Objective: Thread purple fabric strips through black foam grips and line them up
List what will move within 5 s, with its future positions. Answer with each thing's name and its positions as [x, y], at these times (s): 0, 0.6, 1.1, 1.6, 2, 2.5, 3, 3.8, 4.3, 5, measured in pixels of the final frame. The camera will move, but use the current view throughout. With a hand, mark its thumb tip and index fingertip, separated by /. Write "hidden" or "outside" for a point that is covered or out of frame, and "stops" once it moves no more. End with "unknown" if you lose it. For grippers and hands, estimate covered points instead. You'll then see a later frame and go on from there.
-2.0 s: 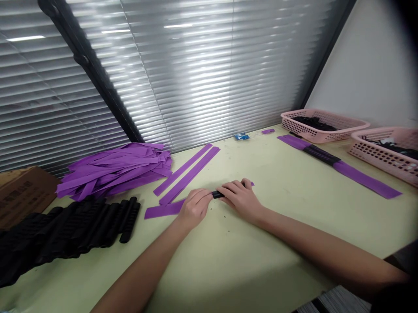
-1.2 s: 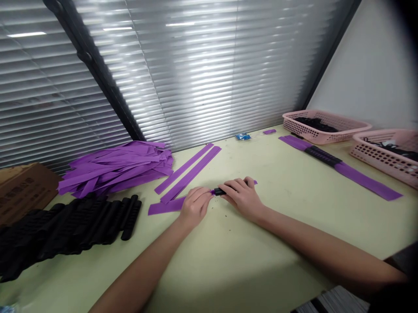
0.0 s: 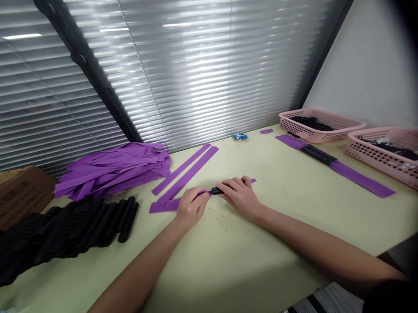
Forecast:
purple fabric strip: [204, 195] [204, 197] [207, 191] [209, 194] [208, 195] [209, 194] [210, 193] [209, 193] [211, 189] [211, 193]

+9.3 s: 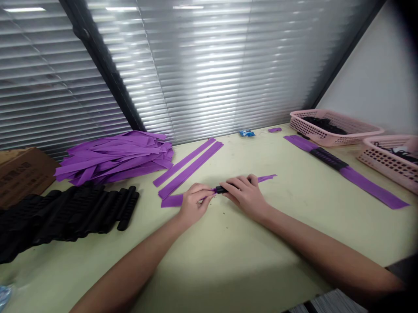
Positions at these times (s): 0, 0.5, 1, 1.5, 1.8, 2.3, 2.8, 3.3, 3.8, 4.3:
black foam grip: [226, 188] [227, 187] [227, 187] [227, 185] [228, 186] [225, 190] [228, 185] [228, 186] [226, 187] [217, 196]
left hand: [214, 195]/[217, 196] [216, 194]/[218, 193] [214, 194]/[218, 194] [215, 195]/[219, 190] [214, 194]/[218, 192] [214, 195]/[218, 195] [214, 194]/[218, 190] [213, 195]/[218, 193] [208, 191]/[209, 186] [197, 206]/[200, 194]
right hand: [225, 191]/[222, 185] [226, 189]/[223, 184] [225, 190]/[223, 184] [227, 188]/[223, 182] [228, 188]/[224, 182] [224, 193]/[221, 187] [228, 187]/[225, 181] [226, 190]/[223, 184] [235, 183]/[234, 174] [241, 187]/[236, 182]

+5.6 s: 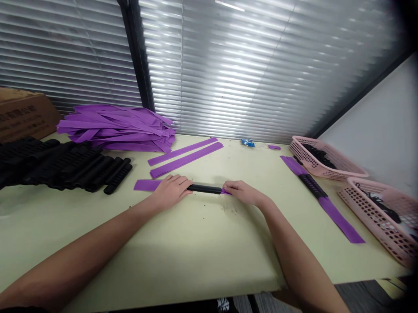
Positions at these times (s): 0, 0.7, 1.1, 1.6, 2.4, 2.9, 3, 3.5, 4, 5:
black foam grip: [204, 189] [201, 189] [200, 188] [197, 194] [202, 193] [202, 193] [202, 193] [202, 193] [202, 176] [204, 200]
purple fabric strip: [204, 189] [201, 189] [200, 188] [197, 194] [198, 193] [198, 193] [198, 193] [198, 193] [201, 178] [203, 203]
left hand: [192, 192]/[191, 186] [191, 192]/[189, 188] [190, 191]/[190, 188] [185, 188]/[183, 195] [175, 170]/[178, 170] [192, 199]/[196, 182] [191, 199]/[194, 180] [189, 200]/[195, 185] [190, 190]/[193, 186] [206, 207]/[198, 217]
right hand: [225, 187]/[230, 195] [230, 187]/[236, 194] [230, 185]/[233, 194] [238, 184]/[237, 184] [262, 169]/[260, 165] [218, 184]/[217, 173] [219, 184]/[217, 173] [218, 184]/[217, 175] [214, 182]/[214, 191] [201, 196]/[204, 207]

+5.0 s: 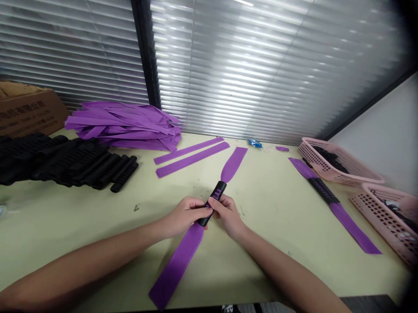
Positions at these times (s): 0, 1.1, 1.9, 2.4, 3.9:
black foam grip: [213, 203] [209, 213] [209, 218] [183, 174] [213, 185]
purple fabric strip: [212, 205] [208, 215] [207, 220] [183, 174] [211, 185]
left hand: [214, 209]/[206, 220] [216, 215]/[206, 226] [217, 219]/[204, 233] [193, 179]/[195, 183] [188, 191]/[193, 176]
right hand: [210, 198]/[212, 210] [210, 197]/[218, 219] [213, 196]/[218, 216] [213, 196]/[211, 206] [217, 188]/[211, 180]

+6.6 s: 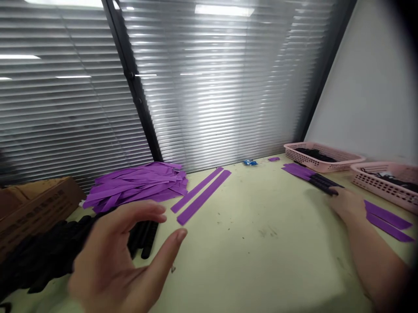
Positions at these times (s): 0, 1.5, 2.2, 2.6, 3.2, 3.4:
black foam grip: [324, 187] [307, 179] stops
purple fabric strip: [325, 188] [306, 179] stops
purple fabric strip: [205, 196] [211, 194] [212, 193] [236, 220] [250, 217] [256, 213]
left hand: [175, 225]/[154, 205] [182, 225]/[190, 219] [190, 220]/[194, 218] [219, 246]/[222, 245] [183, 216]/[176, 205] [183, 217]/[173, 208]
right hand: [331, 196]/[330, 188] [254, 206]/[250, 204] [254, 206]/[250, 203] [247, 229]/[235, 213] [247, 222]/[238, 209] [249, 217]/[242, 206]

